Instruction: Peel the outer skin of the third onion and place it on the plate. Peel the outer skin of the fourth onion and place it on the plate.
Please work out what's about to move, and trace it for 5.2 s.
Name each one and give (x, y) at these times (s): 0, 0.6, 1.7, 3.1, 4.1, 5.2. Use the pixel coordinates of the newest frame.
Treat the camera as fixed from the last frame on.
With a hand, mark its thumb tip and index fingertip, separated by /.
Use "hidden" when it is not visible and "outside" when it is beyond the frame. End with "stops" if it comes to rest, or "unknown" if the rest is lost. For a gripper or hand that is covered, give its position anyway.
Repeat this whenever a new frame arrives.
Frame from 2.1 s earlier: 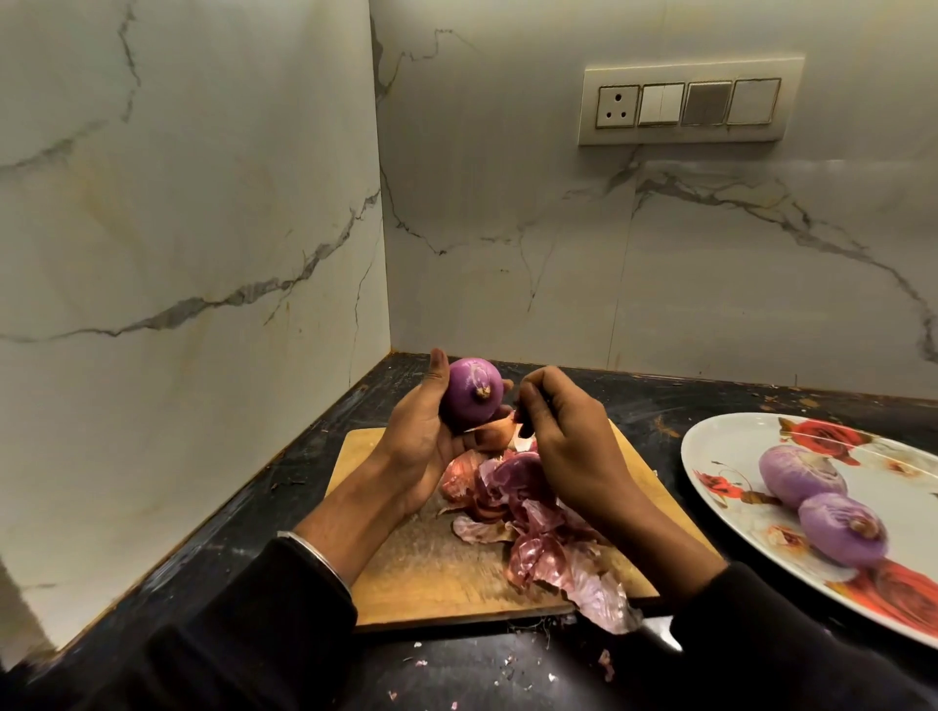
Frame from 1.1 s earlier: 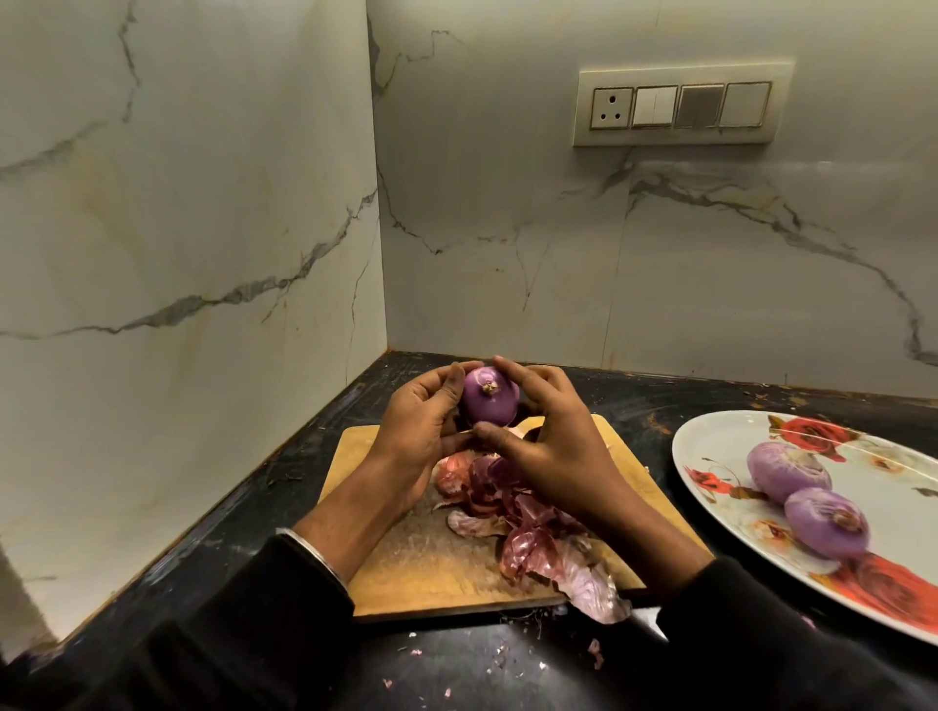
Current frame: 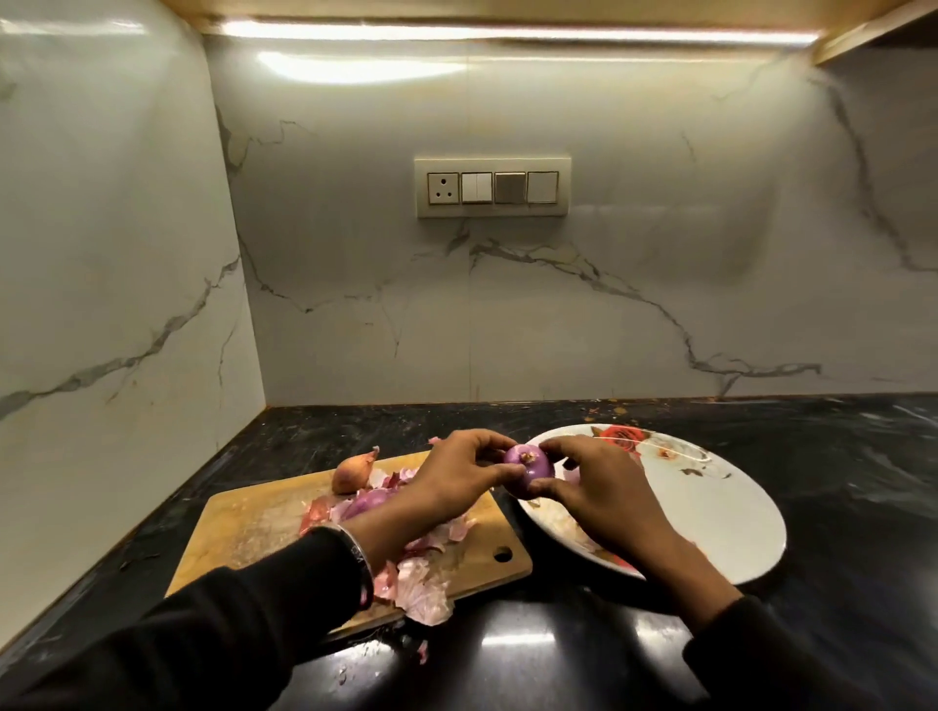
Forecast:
peeled purple onion: (528, 469) (552, 487) stops
small onion with pointed stem: (353, 474) (353, 474) hidden (377, 447) (349, 442) (345, 441)
left hand: (521, 473)/(520, 448) (550, 484)/(548, 467) (375, 448)/(376, 422) (361, 415)/(394, 445) (341, 408)/(366, 446) (320, 412)/(356, 427)
right hand: (525, 483)/(535, 446) (556, 489)/(561, 464) (368, 460)/(371, 429) (406, 439)/(394, 439) (364, 430)/(357, 458) (364, 478)/(369, 478)

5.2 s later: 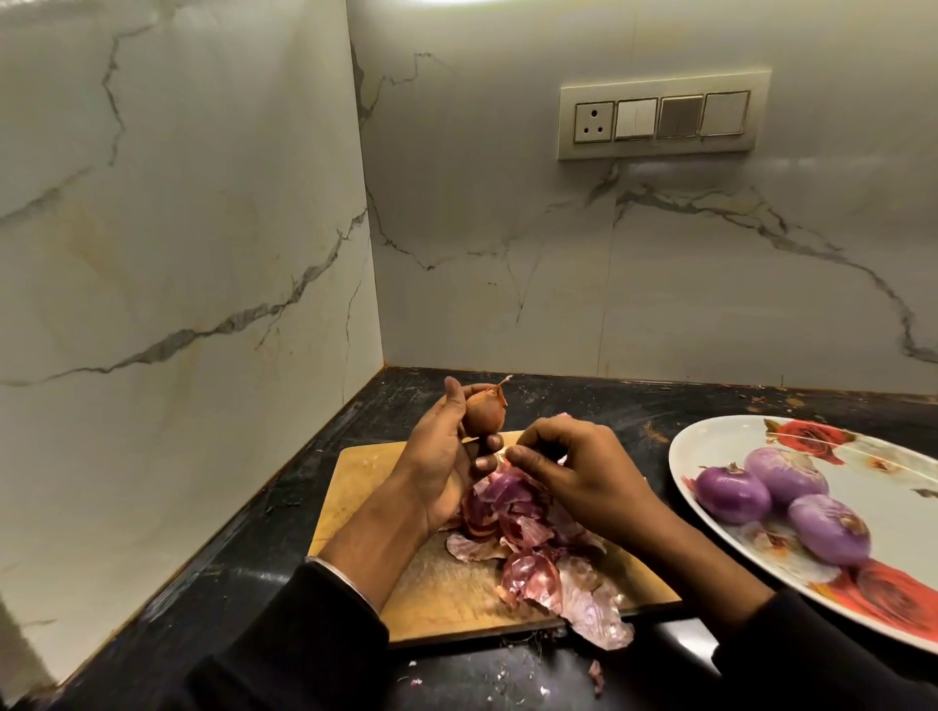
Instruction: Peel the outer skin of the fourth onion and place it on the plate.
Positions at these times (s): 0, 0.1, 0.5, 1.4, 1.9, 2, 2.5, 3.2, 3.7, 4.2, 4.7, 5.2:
small onion with pointed stem: (485, 410) (485, 413) (519, 423) (517, 417) (529, 427) (531, 427) (522, 422) (523, 420) (513, 412) (514, 414) (521, 422) (513, 406)
left hand: (460, 376)/(495, 395) (475, 374)/(501, 400) (519, 413)/(518, 403) (531, 428)/(518, 404) (540, 440)/(529, 413) (539, 436)/(529, 414) (522, 415)/(530, 402) (528, 429)/(516, 394) (516, 420)/(512, 386) (521, 424)/(516, 397) (532, 434)/(523, 406) (522, 411)/(526, 392)
right hand: (509, 454)/(514, 455) (506, 451)/(516, 446) (545, 412)/(540, 398) (536, 412)/(530, 396) (555, 415)/(551, 410) (554, 412)/(550, 408) (545, 411)/(533, 401) (553, 409)/(545, 406) (563, 410)/(553, 409) (531, 415)/(527, 397) (541, 415)/(533, 409) (542, 415)/(535, 394)

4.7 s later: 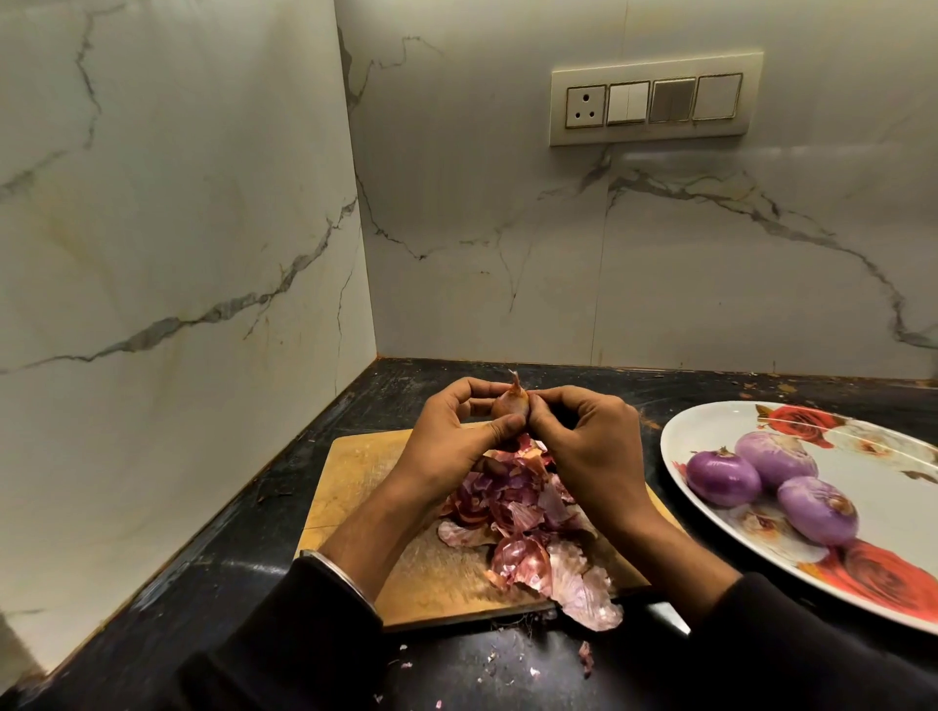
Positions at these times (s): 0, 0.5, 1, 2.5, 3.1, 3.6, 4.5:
left hand: (523, 420)/(514, 393) (512, 398)/(517, 379) (520, 416)/(520, 379) (503, 401)/(505, 372) (505, 398)/(504, 386) (502, 395)/(503, 386) (515, 424)/(515, 390)
right hand: (532, 401)/(523, 395) (533, 402)/(526, 380) (530, 404)/(529, 391) (548, 395)/(545, 393) (519, 407)/(517, 387) (515, 406)/(513, 386) (528, 404)/(523, 396)

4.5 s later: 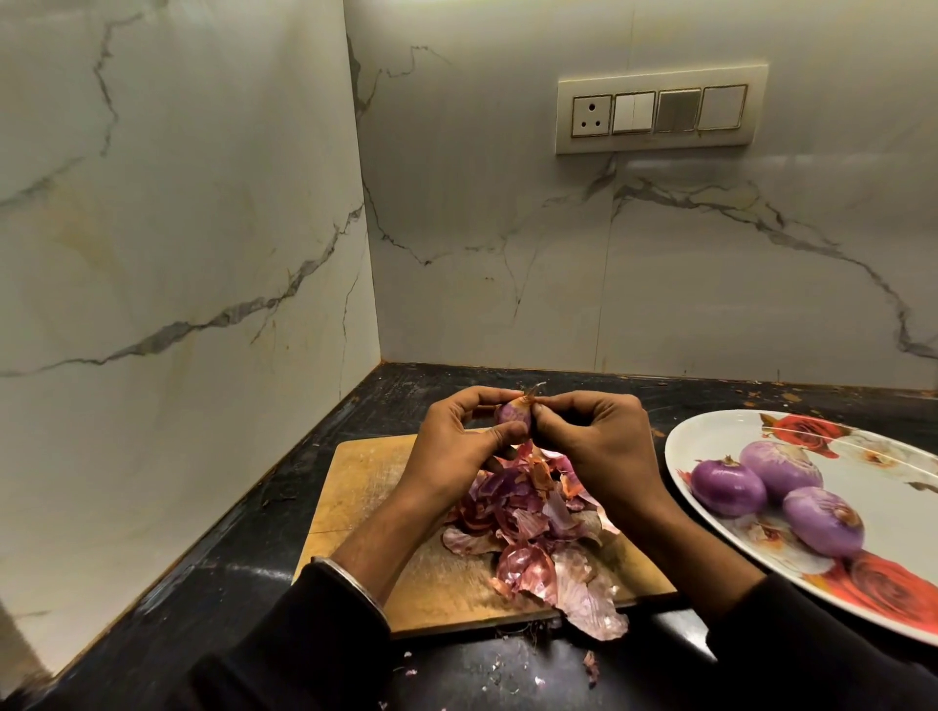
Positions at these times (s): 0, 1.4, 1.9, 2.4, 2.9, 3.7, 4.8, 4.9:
small onion with pointed stem: (514, 418) (518, 409) (516, 412) (519, 412) (519, 407) (528, 413) (504, 400) (507, 402)
left hand: (521, 430)/(521, 396) (523, 413)/(527, 386) (514, 409)/(514, 392) (515, 407)/(527, 392) (524, 420)/(525, 390) (522, 412)/(535, 394) stops
right hand: (534, 410)/(529, 402) (539, 402)/(538, 398) (540, 402)/(529, 395) (545, 398)/(539, 389) (544, 395)/(542, 396) (559, 408)/(543, 391) (538, 400)/(530, 382) (538, 400)/(528, 381)

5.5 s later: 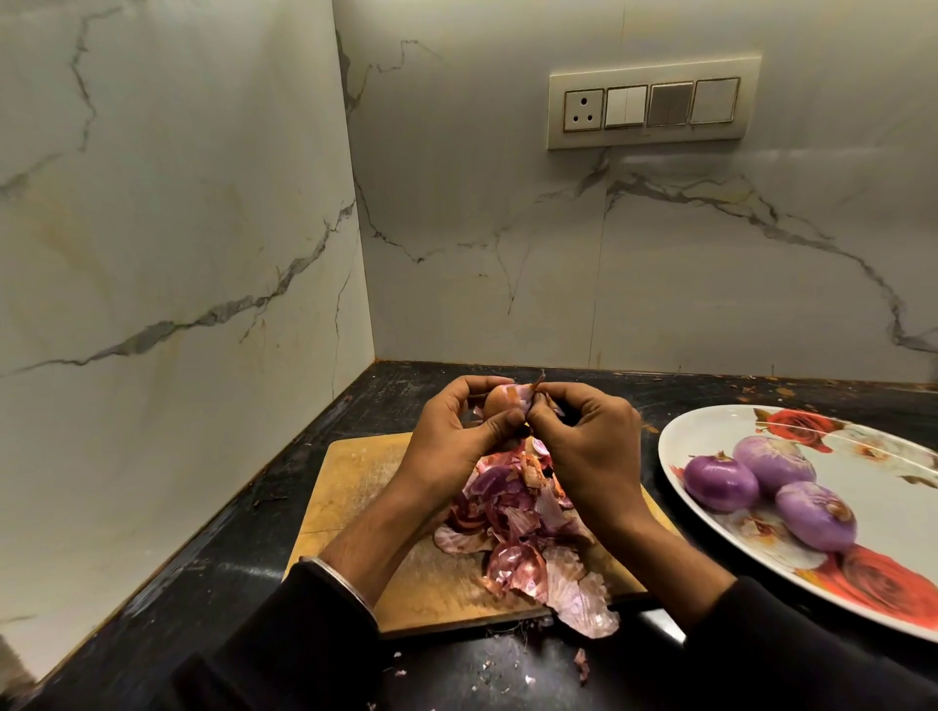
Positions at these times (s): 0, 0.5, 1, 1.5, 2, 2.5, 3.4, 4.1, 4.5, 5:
small onion with pointed stem: (507, 405) (511, 400) (509, 404) (502, 403) (510, 398) (503, 399) (504, 403) (508, 430) (512, 436) (494, 414)
left hand: (525, 419)/(511, 385) (502, 395)/(508, 379) (501, 395)/(518, 388) (518, 404)/(525, 392) (497, 395)/(509, 373) (497, 396)/(501, 370) (514, 412)/(505, 382) (478, 405)/(488, 383) (485, 384)/(504, 394) (481, 362)/(509, 417)
right hand: (534, 395)/(530, 381) (536, 391)/(531, 382) (531, 396)/(524, 382) (533, 395)/(525, 387) (542, 388)/(530, 390) (531, 392)/(515, 395) (527, 399)/(526, 401) (535, 416)/(521, 407) (535, 433)/(518, 431) (524, 430)/(502, 427)

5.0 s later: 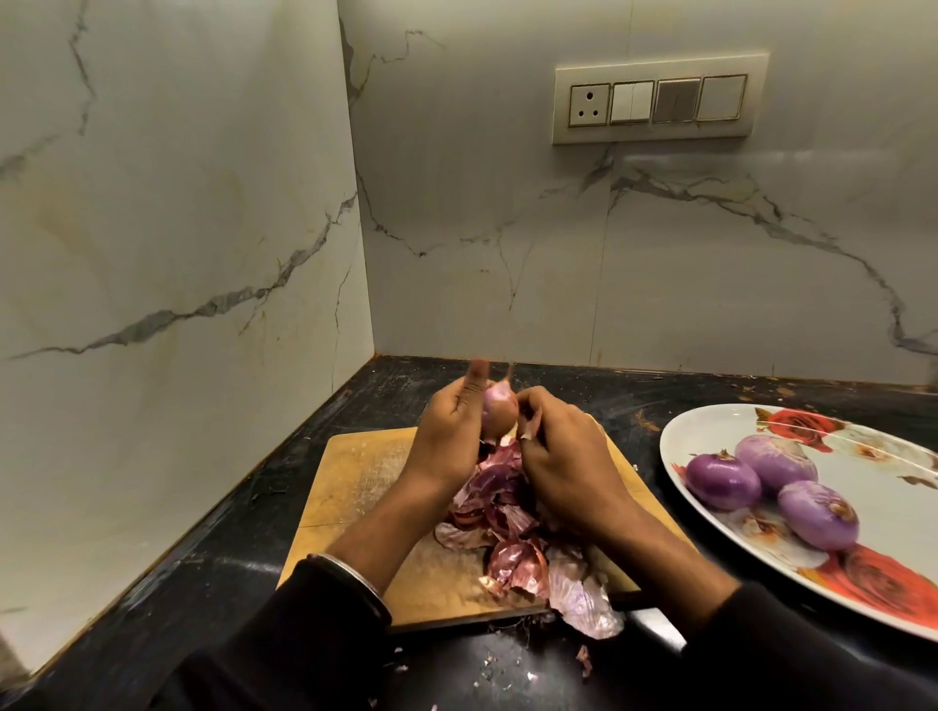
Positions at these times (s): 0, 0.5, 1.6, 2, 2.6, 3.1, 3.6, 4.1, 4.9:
small onion with pointed stem: (497, 409) (500, 398) (511, 395) (511, 397) (515, 406) (512, 394) stops
left hand: (485, 356)/(511, 412) (488, 374)/(516, 375) (507, 388)/(512, 373) (508, 391)/(521, 371) (530, 407)/(527, 382) (515, 400)/(520, 369) (509, 399)/(516, 368) (522, 410)/(523, 382) (512, 394)/(519, 372)
right hand: (527, 426)/(504, 423) (500, 406)/(505, 372) (543, 390)/(533, 384) (533, 382)/(528, 378) (539, 386)/(536, 384) (564, 377)/(551, 378) (531, 386)/(524, 379) (531, 393)/(525, 383) (545, 387)/(534, 387)

